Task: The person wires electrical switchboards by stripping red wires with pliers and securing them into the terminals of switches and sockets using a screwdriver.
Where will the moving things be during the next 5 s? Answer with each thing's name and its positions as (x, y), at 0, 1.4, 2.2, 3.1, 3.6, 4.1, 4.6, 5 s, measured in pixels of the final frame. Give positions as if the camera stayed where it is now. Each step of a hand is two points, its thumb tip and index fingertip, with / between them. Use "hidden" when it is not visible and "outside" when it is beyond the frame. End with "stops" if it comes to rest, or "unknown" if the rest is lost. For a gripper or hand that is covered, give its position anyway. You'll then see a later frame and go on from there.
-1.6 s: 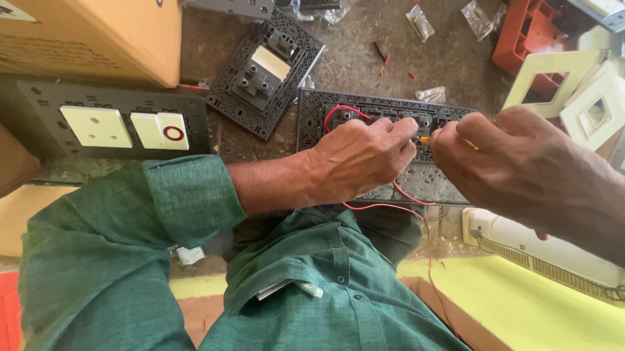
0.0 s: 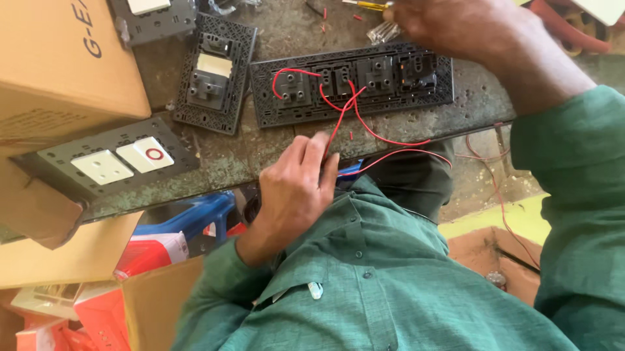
red-handled pliers: hidden (419, 205) (380, 157) (389, 161) (384, 198) (381, 200) (434, 190) (515, 145)
short red wire: (344, 112) (362, 114) (375, 117) (369, 106) (369, 106) (369, 106) (369, 106) (353, 107)
long red wire: (391, 153) (396, 166) (412, 162) (421, 161) (350, 194) (342, 191) (351, 188) (351, 188)
left hand: (337, 156)/(329, 135) (332, 148)/(333, 136) (347, 142)/(349, 136) (367, 190)/(366, 183) (228, 220)/(226, 217) (218, 195)/(214, 198) (303, 214)/(310, 204) (327, 145)/(347, 128)

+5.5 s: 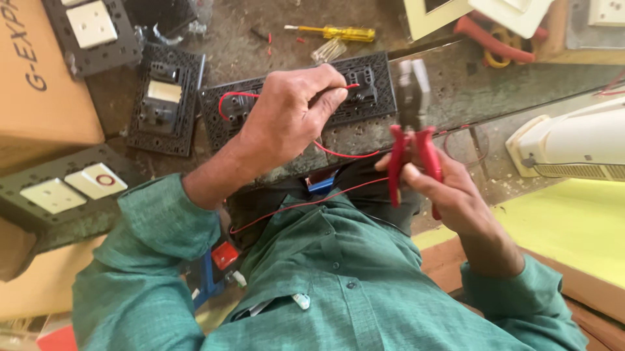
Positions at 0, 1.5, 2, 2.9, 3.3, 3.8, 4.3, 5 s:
yellow tester screwdriver: (337, 32) (337, 32) (337, 32) (337, 32) (337, 32) (337, 32) (337, 32) outside
red-handled pliers: (413, 132) (354, 103) (359, 109) (359, 86) (354, 81) (422, 77) (424, 58) (430, 30)
short red wire: (342, 89) hidden hidden (324, 74) (317, 80) (325, 83) (320, 56) (315, 36)
left hand: (345, 93)/(342, 89) (337, 87)/(333, 88) (341, 96)/(334, 97) (327, 78)/(323, 100) (346, 84)/(327, 97) (333, 88)/(326, 89) (325, 68)/(323, 73) (321, 48)/(321, 50)
right hand: (410, 170)/(395, 134) (366, 142)/(374, 97) (371, 148)/(377, 106) (389, 117)/(366, 114) (383, 121)/(365, 98) (426, 113)/(442, 63) (431, 86)/(446, 47) (351, 1)/outside

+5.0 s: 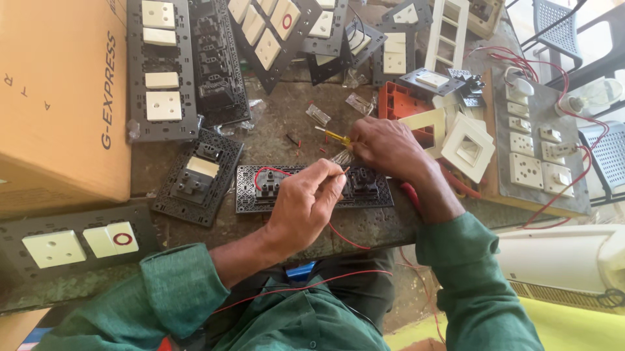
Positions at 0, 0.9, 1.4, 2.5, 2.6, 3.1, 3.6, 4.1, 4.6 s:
yellow tester screwdriver: (342, 139) (364, 223) (380, 206) (388, 203) (385, 204) (362, 219) (389, 207) (366, 234) (382, 206)
short red wire: (342, 174) hidden hidden hidden hidden hidden (357, 196) hidden hidden
left hand: (341, 179)/(339, 180) (344, 184)/(346, 174) (350, 190)/(354, 179) (349, 201)/(355, 188) (350, 201)/(355, 189) (350, 199)/(354, 188) (345, 206)/(354, 191) (345, 204)/(351, 191) (336, 207)/(349, 194)
right hand: (350, 145)/(358, 137) (364, 190)/(354, 177) (362, 185)/(366, 186) (364, 187)/(373, 198) (365, 184)/(378, 200) (365, 193)/(360, 186) (366, 197)/(370, 200) (360, 193)/(356, 185) (358, 196)/(361, 203)

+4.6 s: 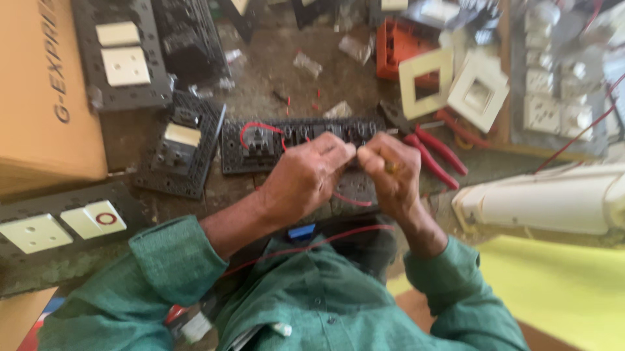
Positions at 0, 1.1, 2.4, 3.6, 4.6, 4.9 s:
yellow tester screwdriver: (393, 167) (390, 201) (372, 197) (363, 190) (332, 111) (320, 107)
short red wire: hidden (355, 155) (352, 152) (346, 153) (325, 149) (325, 149)
left hand: (340, 168)/(354, 152) (345, 164)/(351, 151) (338, 165)/(346, 148) (340, 163)/(340, 147) (292, 159)/(288, 129) (291, 158)/(288, 128)
right hand: (365, 153)/(368, 161) (368, 154)/(375, 150) (363, 153)/(361, 141) (361, 154)/(354, 151) (330, 120)/(329, 98) (321, 114)/(316, 91)

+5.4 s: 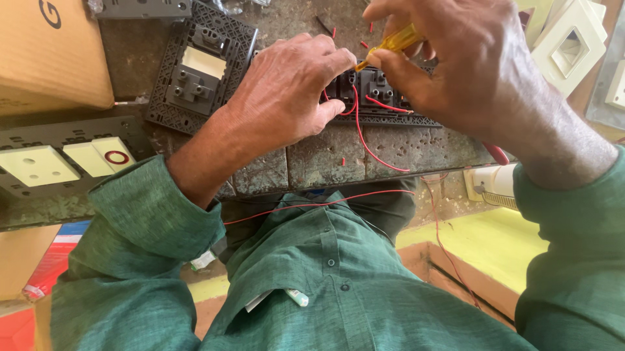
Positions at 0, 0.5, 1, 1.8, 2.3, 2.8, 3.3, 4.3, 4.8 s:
yellow tester screwdriver: (393, 44) (381, 43) (381, 51) (376, 45) (370, 58) hidden hidden hidden (396, 60)
left hand: (342, 110)/(348, 66) (342, 110)/(347, 64) (343, 110)/(347, 65) (344, 111)/(351, 66) (345, 109)/(351, 65) (346, 106)/(353, 63) (346, 100)/(347, 76) (351, 105)/(362, 80) (349, 104)/(359, 80)
right hand: (381, 56)/(384, 23) (367, 51)/(370, 32) (369, 62)/(355, 38) (364, 62)/(358, 39) (371, 56)/(360, 30) (382, 74)/(377, 46) (398, 84)/(369, 59) (406, 117)/(377, 64) (400, 101)/(377, 58)

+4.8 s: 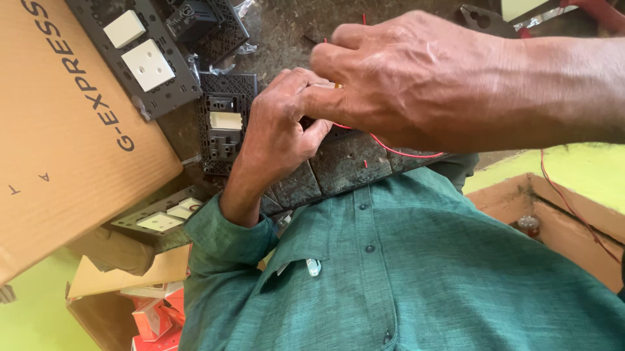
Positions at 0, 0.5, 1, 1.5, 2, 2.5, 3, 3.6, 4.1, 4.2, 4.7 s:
yellow tester screwdriver: (338, 86) (518, 23) (399, 148) (387, 107) (432, 95) (434, 90) (424, 82) (413, 78) (408, 71) (409, 71) (395, 43)
short red wire: (370, 112) (370, 112) (380, 127) (362, 76) (358, 83) (364, 87) (359, 94) hidden hidden hidden (368, 97)
left hand: (333, 119)/(332, 96) (338, 115)/(339, 88) (339, 112)/(336, 88) (336, 110)/(335, 88) (337, 111)/(338, 90) (339, 115)/(339, 91) (340, 113)/(340, 92) (337, 115)/(345, 89) (337, 120)/(344, 93) (337, 121)/(344, 93) (330, 118)/(338, 95)
right hand: (360, 121)/(314, 96) (441, 57)/(438, 44) (373, 125)/(370, 112) (370, 91)/(360, 67) (385, 103)/(369, 72) (383, 107)/(386, 96) (380, 108)/(388, 97) (372, 106)/(380, 95) (369, 98)/(372, 89) (369, 99)/(372, 89) (372, 66)/(375, 52)

